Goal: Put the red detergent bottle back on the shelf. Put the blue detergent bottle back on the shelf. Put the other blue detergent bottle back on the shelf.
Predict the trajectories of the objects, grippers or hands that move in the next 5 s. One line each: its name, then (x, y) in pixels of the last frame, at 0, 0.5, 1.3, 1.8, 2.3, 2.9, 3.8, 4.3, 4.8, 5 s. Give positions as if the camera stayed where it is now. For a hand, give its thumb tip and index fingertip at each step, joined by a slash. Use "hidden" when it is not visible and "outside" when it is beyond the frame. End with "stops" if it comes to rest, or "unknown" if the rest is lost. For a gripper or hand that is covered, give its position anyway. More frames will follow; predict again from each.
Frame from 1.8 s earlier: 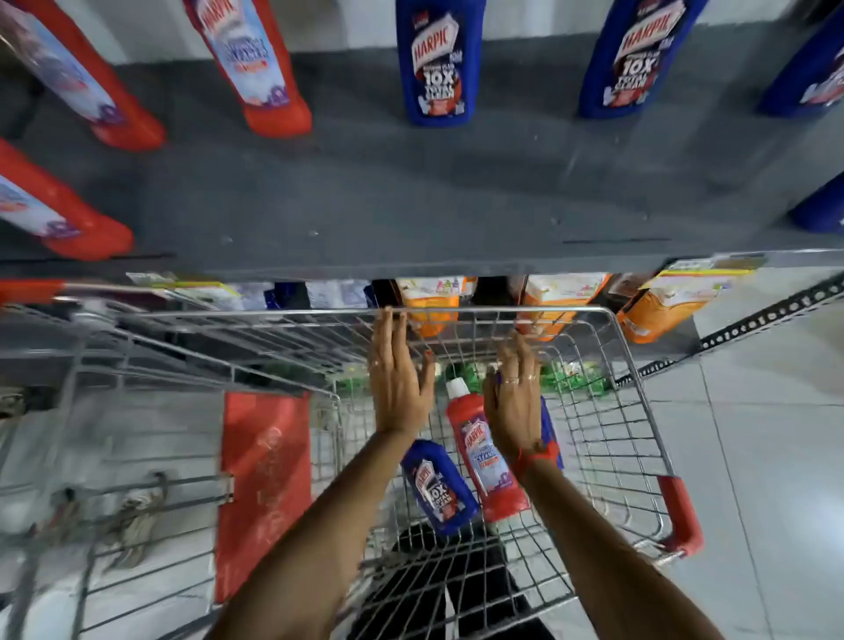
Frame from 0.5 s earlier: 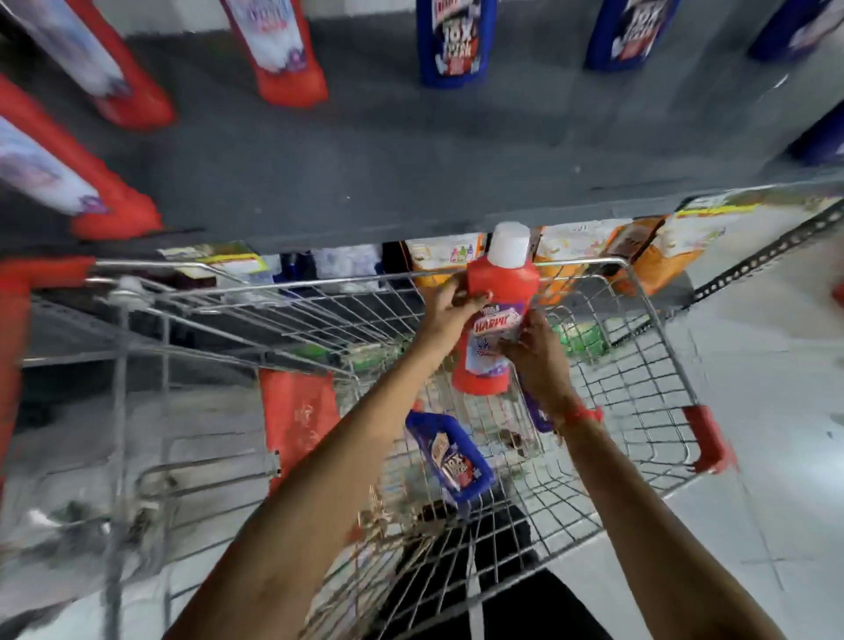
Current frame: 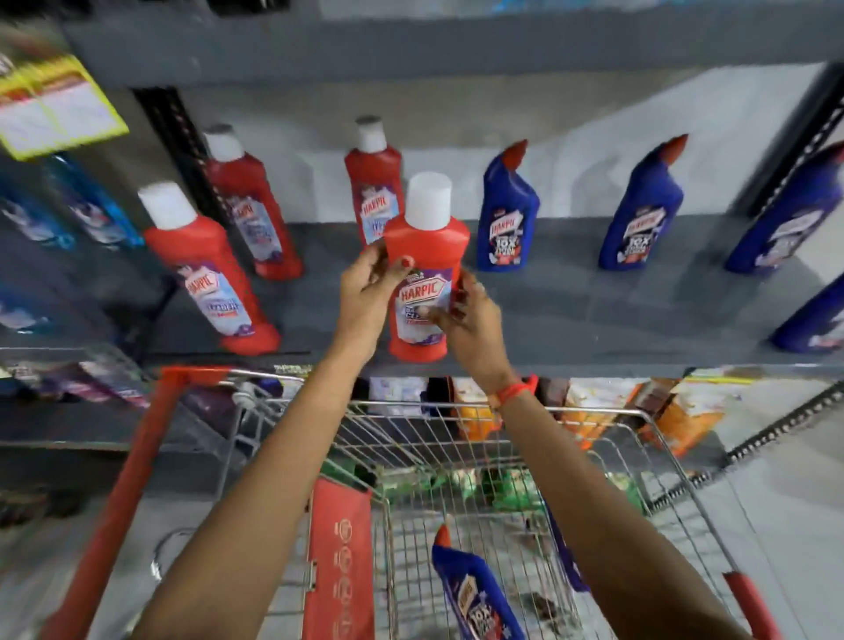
red detergent bottle with white cap: (423, 274) (371, 260) (372, 281) stops
blue detergent bottle with red cap: (475, 594) (475, 594) (475, 594) (475, 594) (487, 476) (531, 291) (525, 276) stops
blue detergent bottle with red cap: (564, 552) (564, 552) (564, 552) (564, 552) (564, 552) (564, 552) (564, 552) (575, 526) (591, 498) (632, 438)
left hand: (404, 263)/(403, 253) (353, 248)/(349, 238) (417, 502)/(413, 525) (455, 524)/(454, 551) (479, 441)/(474, 436) (525, 261)/(514, 256) (514, 432)/(506, 429) (563, 499)/(568, 512) (585, 476)/(583, 479) (636, 424)/(621, 422)
right hand: (419, 310)/(436, 274) (380, 290)/(393, 258) (472, 522)/(469, 505) (479, 601)/(489, 579) (494, 497)/(504, 467) (530, 319)/(559, 287) (593, 481)/(591, 464) (582, 558)/(598, 549) (597, 534)/(609, 517) (619, 481)/(640, 464)

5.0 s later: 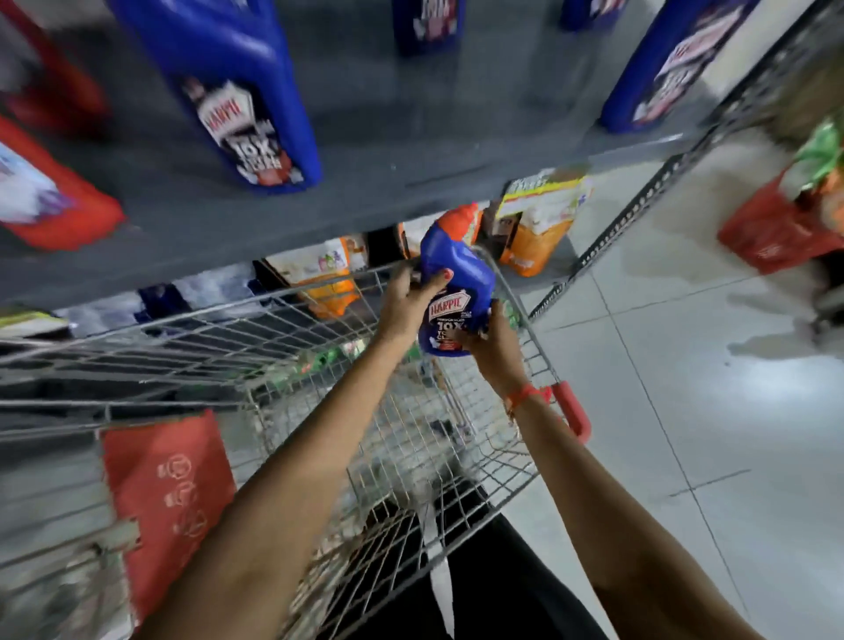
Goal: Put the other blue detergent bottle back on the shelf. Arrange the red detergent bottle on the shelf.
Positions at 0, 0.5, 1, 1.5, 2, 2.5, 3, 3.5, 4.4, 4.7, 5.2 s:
red detergent bottle with white cap: (40, 189) (40, 189) (40, 189) (40, 189) (40, 189) outside outside outside outside stops
blue detergent bottle with red cap: (227, 82) (227, 82) (227, 82) (227, 82) (227, 82) (227, 82) (227, 82) (227, 82) (229, 80) (235, 90) (231, 106)
blue detergent bottle with red cap: (455, 286) (482, 51) stops
left hand: (451, 272)/(437, 273) (466, 35)/(451, 24) (498, 8)/(457, 18) (326, 195)/(319, 186) outside outside outside outside (187, 89)/(210, 100) (198, 110)/(206, 104) (195, 128)/(202, 116)
right hand: (449, 335)/(473, 309) (485, 137)/(519, 74) (484, 127)/(503, 76) (403, 222)/(408, 195) (32, 222)/(48, 149) (9, 217)/(30, 167) outside/(1, 169) outside/(17, 166) (290, 116)/(289, 91) (297, 121)/(292, 98) (299, 137)/(296, 102)

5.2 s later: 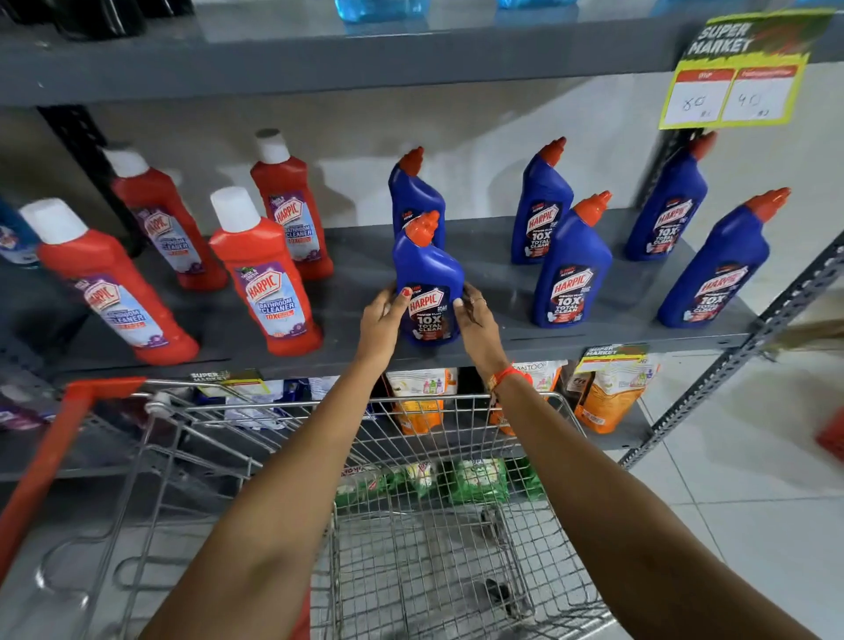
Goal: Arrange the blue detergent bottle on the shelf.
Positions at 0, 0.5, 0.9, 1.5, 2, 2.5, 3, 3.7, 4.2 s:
left hand: (408, 291)/(407, 284) (501, 303)/(498, 303) (557, 265)/(556, 267) (554, 270)/(563, 279) (540, 270)/(570, 274) (419, 324)/(418, 319) (412, 302)/(411, 297) (338, 331)/(340, 330) (256, 304)/(258, 294)
right hand: (458, 301)/(458, 283) (558, 321)/(567, 316) (596, 286)/(597, 269) (607, 289)/(597, 281) (619, 285)/(604, 283) (486, 337)/(494, 319) (441, 315)/(452, 289) (419, 369)/(426, 341) (288, 323)/(303, 292)

